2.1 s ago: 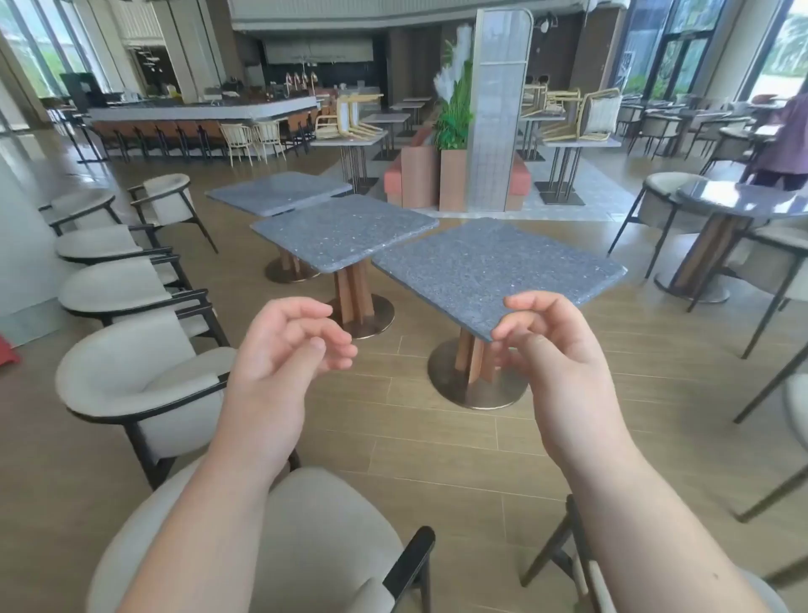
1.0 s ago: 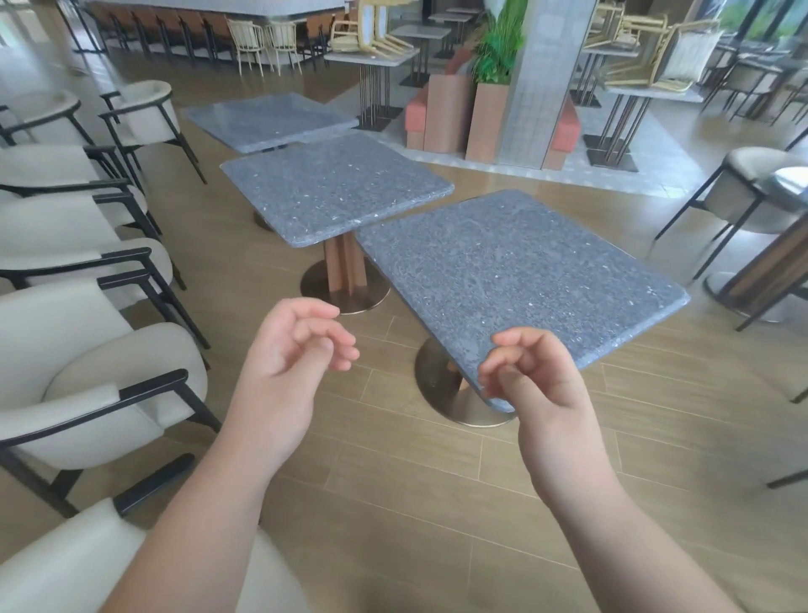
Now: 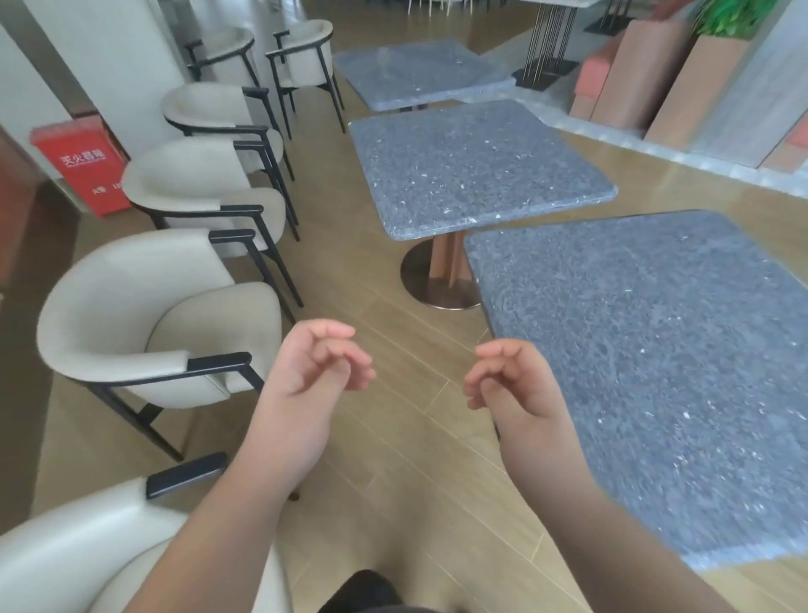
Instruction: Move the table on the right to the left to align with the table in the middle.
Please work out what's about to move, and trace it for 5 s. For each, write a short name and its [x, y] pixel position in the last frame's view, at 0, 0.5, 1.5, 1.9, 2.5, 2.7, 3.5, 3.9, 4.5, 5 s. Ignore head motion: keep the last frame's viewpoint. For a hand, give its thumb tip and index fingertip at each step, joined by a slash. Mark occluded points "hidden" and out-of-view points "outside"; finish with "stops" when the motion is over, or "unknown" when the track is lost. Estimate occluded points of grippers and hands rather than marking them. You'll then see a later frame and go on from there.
square gray stone-top pedestal table: [656, 354] [656, 354] [656, 354] [656, 354] [632, 371] [636, 368] [652, 360] [645, 357] [633, 347] [633, 346]
left hand: [338, 360]/[351, 338] [284, 219]/[292, 200] [423, 188]/[432, 185] [451, 219]/[454, 223] [483, 242]/[483, 252] [483, 243]/[481, 255] [479, 247]/[479, 254] [463, 255]/[462, 266] [441, 265]/[439, 279] [440, 267]/[442, 277]
right hand: [485, 384]/[473, 358] [359, 235]/[349, 215] [462, 214]/[460, 202] [461, 260]/[463, 259] [503, 285]/[498, 293] [502, 285]/[501, 291] [499, 285]/[495, 296] [487, 295]/[481, 301] [469, 310]/[464, 314] [469, 311]/[464, 316]

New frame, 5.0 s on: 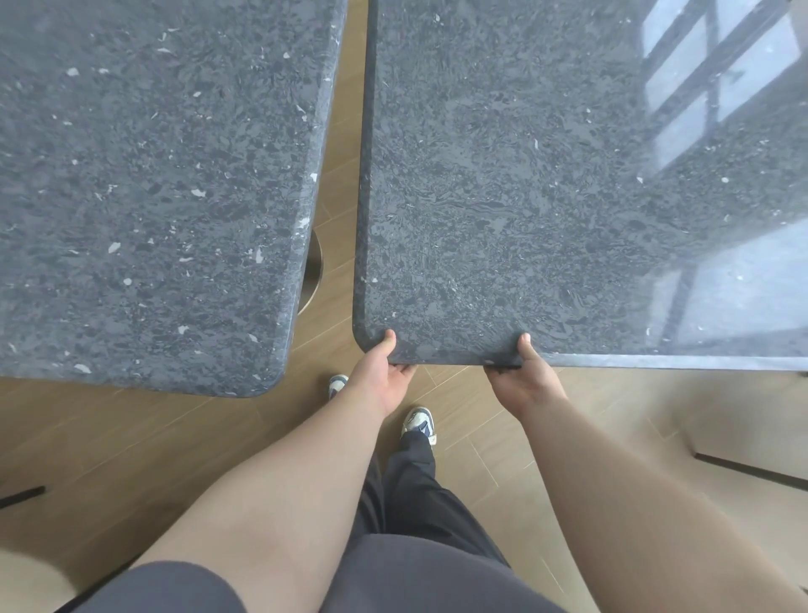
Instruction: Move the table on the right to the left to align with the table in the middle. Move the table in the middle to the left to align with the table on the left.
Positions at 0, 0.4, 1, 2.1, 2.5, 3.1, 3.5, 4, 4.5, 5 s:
square gray stone-top pedestal table: [600, 152] [595, 157] [582, 165] [590, 185] [565, 183] [565, 183] [565, 183] [565, 183] [565, 183] [590, 200]
left hand: [397, 331]/[403, 333] [386, 323]/[401, 332] [388, 325]/[406, 333] [412, 405]/[423, 402] [395, 402]/[414, 397] [762, 409]/[793, 410] outside outside outside [793, 337]/[779, 346]
right hand: [514, 330]/[498, 336] [475, 332]/[458, 335] [462, 330]/[447, 334] [497, 408]/[486, 403] [592, 459]/[570, 429] outside outside outside outside outside

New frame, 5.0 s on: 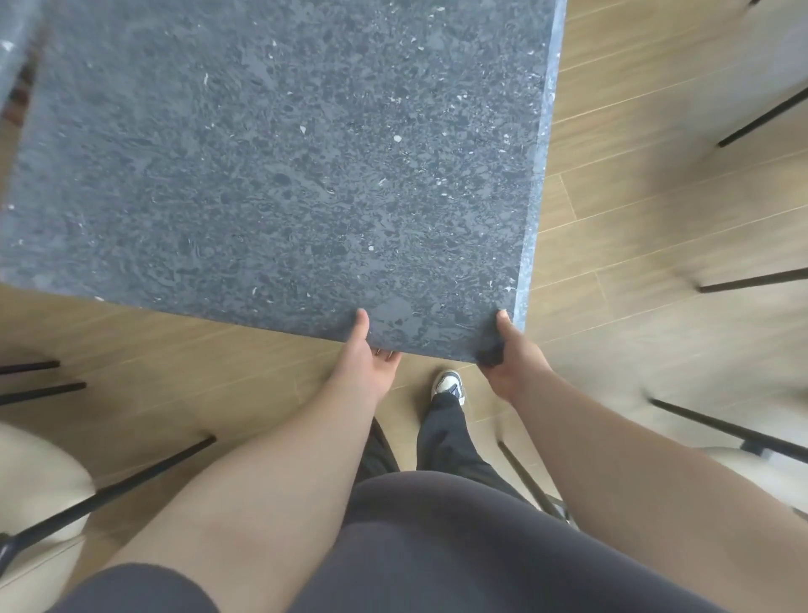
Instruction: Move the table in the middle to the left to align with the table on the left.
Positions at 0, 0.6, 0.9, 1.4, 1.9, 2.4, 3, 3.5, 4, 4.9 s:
square gray stone-top pedestal table: [278, 126] [276, 123] [271, 117] [254, 134] [257, 132] [278, 128] stops
left hand: [369, 305]/[383, 316] [356, 302]/[376, 311] [350, 304]/[370, 314] [304, 327]/[326, 336] [303, 335]/[321, 352] [254, 345]/[272, 337] outside outside [43, 326]/[39, 281] [492, 4]/outside
right hand: [494, 311]/[488, 324] [488, 309]/[486, 322] [481, 314]/[478, 329] [435, 355]/[426, 363] [432, 356]/[427, 365] [455, 344]/[453, 344] [189, 274]/[155, 263] outside [403, 124]/[366, 92] outside

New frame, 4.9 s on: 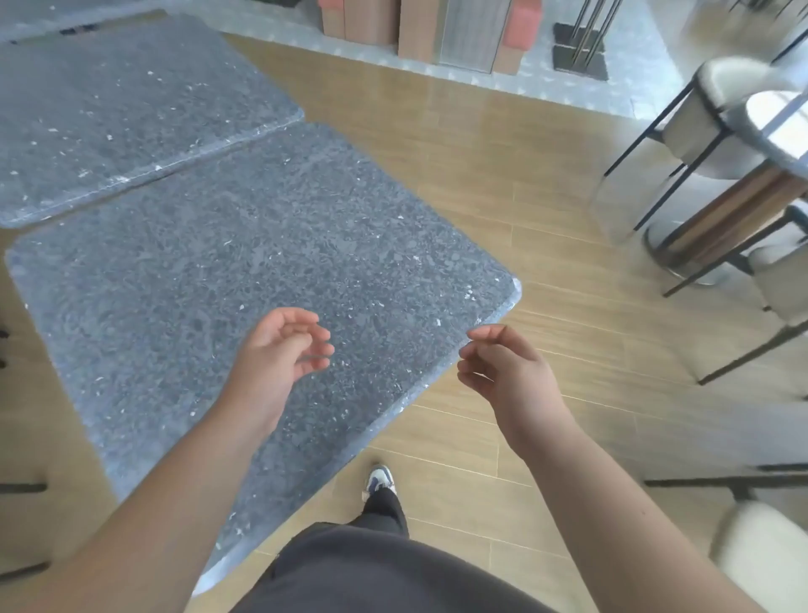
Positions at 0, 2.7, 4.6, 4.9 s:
square gray stone-top pedestal table: [246, 291] [296, 336] [288, 294] [275, 282]
left hand: [302, 341]/[316, 324] [288, 464]/[299, 491] [260, 438]/[276, 466] [272, 432]/[290, 449]

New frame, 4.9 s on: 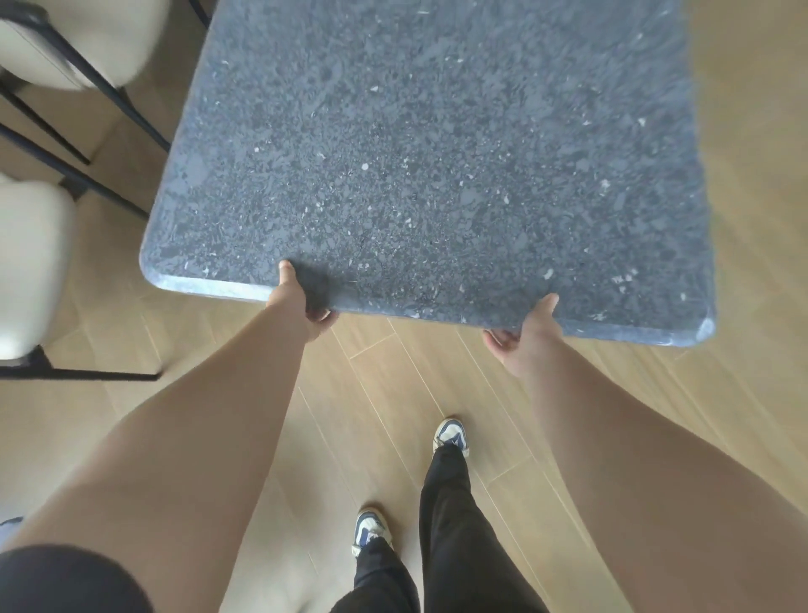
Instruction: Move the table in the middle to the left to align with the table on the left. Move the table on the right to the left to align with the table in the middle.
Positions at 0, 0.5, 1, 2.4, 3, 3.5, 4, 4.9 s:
square gray stone-top pedestal table: [436, 126] [455, 112] stops
left hand: [293, 256]/[303, 287] [259, 325]/[272, 323] unknown
right hand: [553, 289]/[527, 310] [555, 372]/[533, 351] unknown

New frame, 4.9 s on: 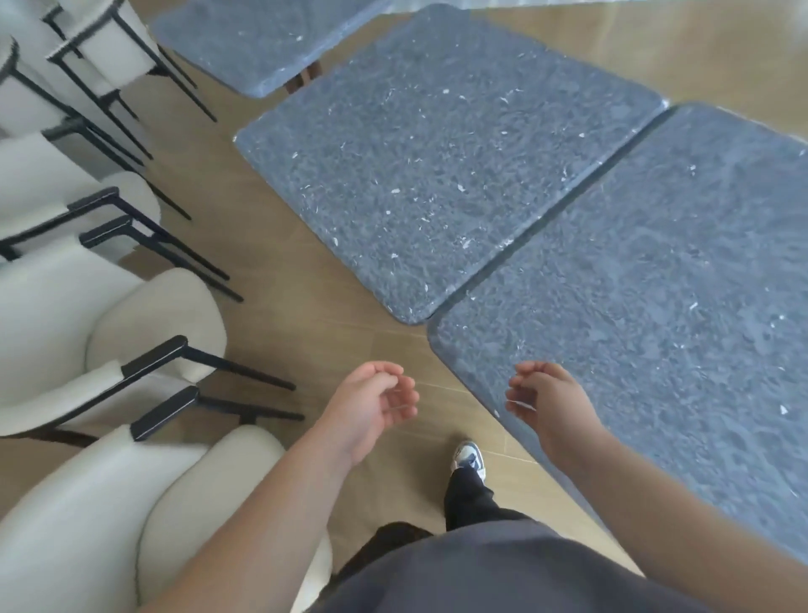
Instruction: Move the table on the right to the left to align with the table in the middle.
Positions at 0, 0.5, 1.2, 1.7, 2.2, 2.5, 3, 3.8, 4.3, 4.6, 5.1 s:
square gray stone-top pedestal table: [663, 316] [663, 316] [698, 372] [717, 378] [728, 381] [735, 380] [746, 373] [763, 368] stops
left hand: [391, 386]/[400, 376] [443, 378]/[442, 377] [474, 358]/[472, 365] [479, 356]/[482, 369] [480, 357]/[481, 368] [480, 356]/[480, 368] [480, 354]/[479, 367] [478, 357]/[478, 370] [474, 360]/[475, 372] stops
right hand: [525, 384]/[518, 372] [535, 407]/[526, 401] [586, 449]/[565, 445] [594, 455]/[576, 449] [592, 456]/[575, 456] [593, 461]/[575, 455] [590, 456]/[573, 453] [580, 458]/[565, 452] [577, 465]/[562, 456] [576, 468]/[561, 459] [572, 468]/[557, 460]

